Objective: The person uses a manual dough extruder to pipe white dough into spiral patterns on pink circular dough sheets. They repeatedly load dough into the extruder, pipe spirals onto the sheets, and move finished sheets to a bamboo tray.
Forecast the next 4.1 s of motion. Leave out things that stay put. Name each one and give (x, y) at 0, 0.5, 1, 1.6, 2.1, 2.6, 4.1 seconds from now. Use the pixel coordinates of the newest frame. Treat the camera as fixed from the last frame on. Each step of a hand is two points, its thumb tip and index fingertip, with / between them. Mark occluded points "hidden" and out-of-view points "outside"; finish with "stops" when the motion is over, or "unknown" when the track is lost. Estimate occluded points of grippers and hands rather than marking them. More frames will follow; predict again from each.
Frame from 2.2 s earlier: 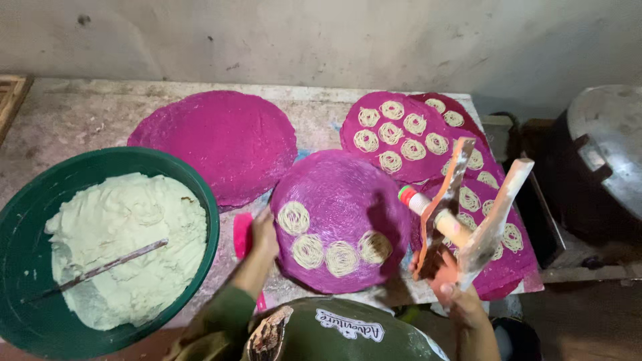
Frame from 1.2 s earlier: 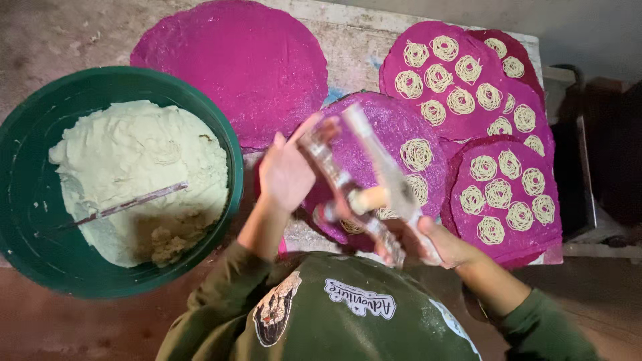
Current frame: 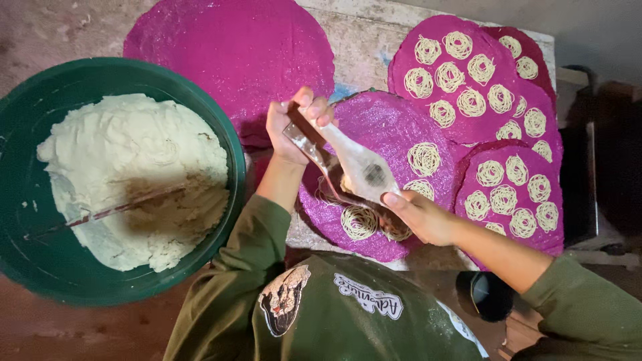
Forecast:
wooden dough extruder: (358, 175) (370, 166) (393, 156) (422, 170) (431, 180) (421, 200) (420, 162)
left hand: (286, 105)/(301, 108) (309, 97)/(343, 114) (315, 181)/(322, 155) (320, 186)/(333, 174) (325, 182)/(339, 168) (338, 135)/(387, 120) (372, 112)/(386, 130)
right hand: (392, 194)/(379, 211) (404, 186)/(394, 204) (419, 179)/(402, 192) (450, 199)/(422, 212) (467, 216)/(427, 221) (459, 224)/(425, 246) (453, 185)/(448, 206)

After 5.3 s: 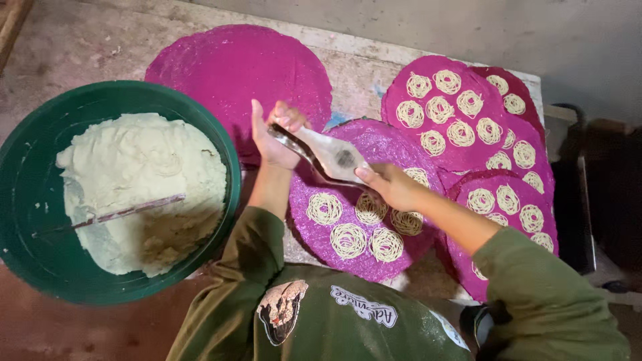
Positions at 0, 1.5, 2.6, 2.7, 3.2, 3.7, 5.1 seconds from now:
wooden dough extruder: (336, 160) (387, 134) (403, 155) (410, 154) (417, 144) (468, 186) (144, 255)
left hand: (253, 102)/(277, 117) (331, 139)/(335, 119) (341, 95)/(357, 112) (350, 96)/(365, 112) (374, 124)/(380, 146) (328, 193)/(333, 170) (143, 257)/(113, 238)
right hand: (360, 168)/(363, 188) (410, 151)/(403, 162) (425, 163)/(431, 188) (436, 165)/(439, 184) (443, 162)/(436, 171) (477, 225)/(447, 225) (235, 213)/(221, 205)

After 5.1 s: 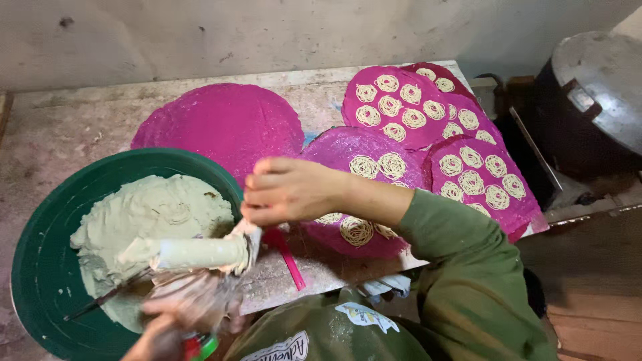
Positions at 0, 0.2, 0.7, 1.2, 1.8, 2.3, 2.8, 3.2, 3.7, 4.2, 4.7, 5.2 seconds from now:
wooden dough extruder: (196, 276) (180, 273) (155, 283) (162, 289) (45, 332) (3, 336) (4, 337) outside (96, 284) (74, 291) (47, 283) (53, 268)
flat wooden stick: (112, 294) (112, 294) (112, 294) (112, 294) (112, 294) (137, 270) (176, 279) (207, 286) (160, 239) (131, 242) (97, 240) (159, 240)
left hand: (189, 287)/(157, 280) (190, 280)/(160, 275) (173, 283)/(140, 282) (171, 292)/(141, 295) (88, 330)/(52, 342) (52, 321)/(17, 331) (53, 320)/outside (38, 314)/outside (135, 287)/(67, 262) (115, 290)/(53, 271) (83, 282)/(1, 275) (97, 272)/(55, 258)
right hand: (265, 211)/(253, 206) (328, 159)/(309, 147) (384, 165)/(366, 167) (382, 167)/(366, 166) (268, 191)/(247, 194) (148, 269)/(140, 254) (158, 275)/(130, 269) (211, 283)/(195, 284) (166, 229)/(161, 226) (151, 229)/(119, 230) (142, 248)/(99, 238) (166, 253)/(139, 240)

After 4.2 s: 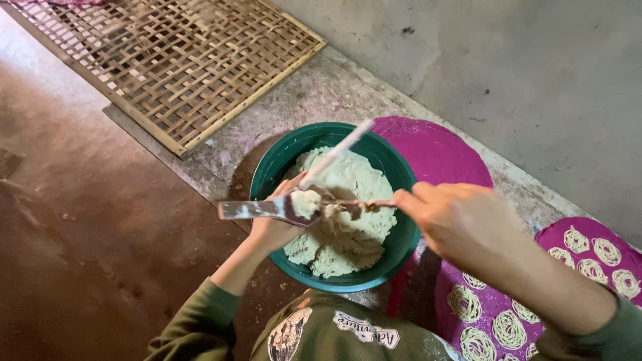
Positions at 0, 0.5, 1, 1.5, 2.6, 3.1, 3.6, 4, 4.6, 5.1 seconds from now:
wooden dough extruder: (304, 196) (301, 179) (304, 171) (333, 202) (287, 166) (303, 168) (301, 179) (312, 190) (286, 169) (320, 203)
flat wooden stick: (371, 204) (337, 176) (347, 204) (375, 208) (341, 208) (355, 200) (386, 183) (380, 187) (360, 211) (368, 221)
left hand: (320, 217)/(306, 174) (316, 196)/(290, 153) (316, 194)/(311, 167) (339, 226)/(334, 180) (307, 188)/(284, 150) (318, 193)/(286, 147) (296, 210)/(303, 194) (297, 222)/(310, 199) (295, 193)/(295, 182) (322, 220)/(319, 174)
right hand: (420, 218)/(398, 198) (374, 213)/(360, 185) (360, 223)/(351, 199) (367, 224)/(361, 218) (377, 237)/(356, 203) (371, 236)/(360, 211) (418, 217)/(413, 195) (405, 219)/(402, 197) (385, 232)/(379, 211) (366, 233)/(353, 217)

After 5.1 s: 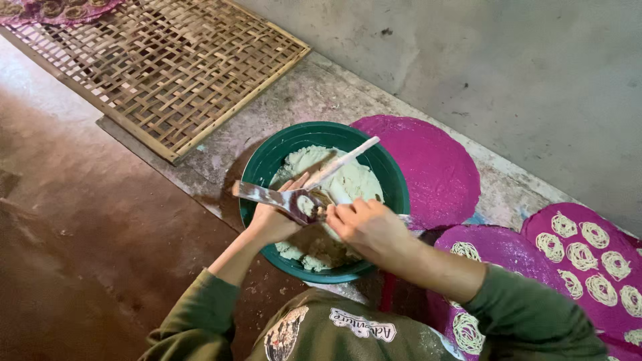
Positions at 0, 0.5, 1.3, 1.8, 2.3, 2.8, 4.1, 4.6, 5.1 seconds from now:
wooden dough extruder: (307, 197) (340, 201) (462, 288) (542, 320) outside (607, 350) (499, 253) (495, 245) (501, 246)
round pink mesh sheet: (497, 291) (497, 291) (497, 291) (497, 291) (483, 300) (486, 309) (502, 309) stops
flat wooden stick: (356, 214) (336, 211) (304, 207) stops
left hand: (310, 213)/(304, 169) (327, 242)/(346, 221) (436, 290)/(443, 265) (508, 318)/(512, 303) (479, 226)/(493, 217) (439, 270)/(423, 248) (460, 184)/(469, 190) (455, 179)/(465, 188) (460, 185)/(482, 192)
right hand: (350, 221)/(336, 206) (403, 171)/(397, 123) (508, 310)/(541, 283) outside/(519, 351) outside outside/(560, 353) (524, 278)/(509, 310) (526, 272)/(510, 298) (529, 270)/(514, 287)

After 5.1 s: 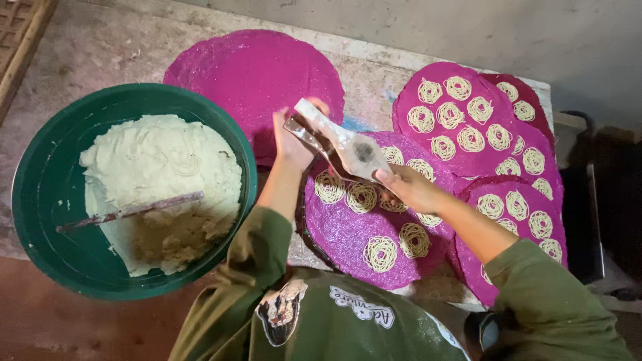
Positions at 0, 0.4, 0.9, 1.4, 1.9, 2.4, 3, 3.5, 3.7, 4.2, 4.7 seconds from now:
wooden dough extruder: (351, 156) (365, 144) (379, 229) (371, 223) (375, 220) (378, 205) (454, 241) (489, 277) (500, 277) (516, 278) (517, 286)
round pink mesh sheet: (256, 94) (256, 94) (256, 94) (256, 94) (256, 94) (256, 94) (258, 95) (263, 83) (274, 77) (366, 124) (384, 195)
left hand: (290, 107)/(313, 106) (316, 156)/(321, 138) (307, 156)/(340, 166) (301, 160)/(319, 179) (304, 157)/(322, 176) (333, 185)/(346, 195) (302, 156)/(297, 135) (300, 123)/(286, 123) (309, 94)/(305, 91) (402, 153)/(412, 141) (415, 259)/(422, 247)
right hand: (379, 170)/(380, 187) (386, 168)/(383, 182) (415, 236)/(403, 264) (401, 237)/(407, 260) (402, 234)/(405, 252) (404, 230)/(399, 228) (462, 279)/(443, 267) (497, 314)/(459, 292) (507, 314)/(469, 291) (524, 316)/(485, 290) (524, 325)/(489, 297)

